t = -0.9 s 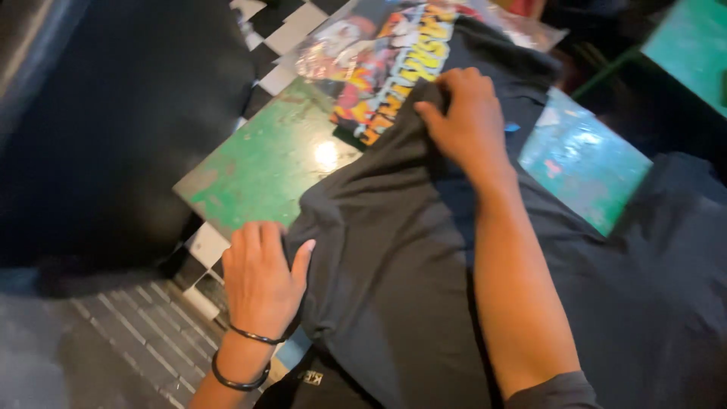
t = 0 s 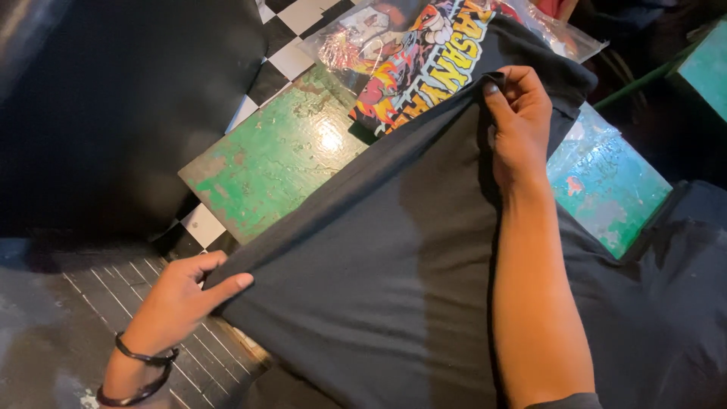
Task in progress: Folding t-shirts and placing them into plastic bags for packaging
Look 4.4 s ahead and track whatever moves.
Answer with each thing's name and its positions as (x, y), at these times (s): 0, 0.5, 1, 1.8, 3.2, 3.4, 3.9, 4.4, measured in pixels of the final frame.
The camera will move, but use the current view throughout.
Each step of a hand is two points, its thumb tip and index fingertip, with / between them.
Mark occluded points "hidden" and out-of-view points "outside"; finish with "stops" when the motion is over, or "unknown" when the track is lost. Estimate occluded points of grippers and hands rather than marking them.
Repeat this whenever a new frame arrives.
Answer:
plain dark grey t-shirt: (466, 312) (466, 319) (492, 308) (489, 331) (533, 317) (536, 315) (530, 311) (532, 317)
left hand: (250, 277)/(245, 287) (391, 182)/(389, 150) (463, 96)/(459, 68) (591, 255)/(594, 235) outside outside outside outside
right hand: (487, 84)/(495, 79) (460, 90)/(470, 83) outside (628, 371)/(683, 355) (690, 397)/outside (674, 394)/outside outside outside

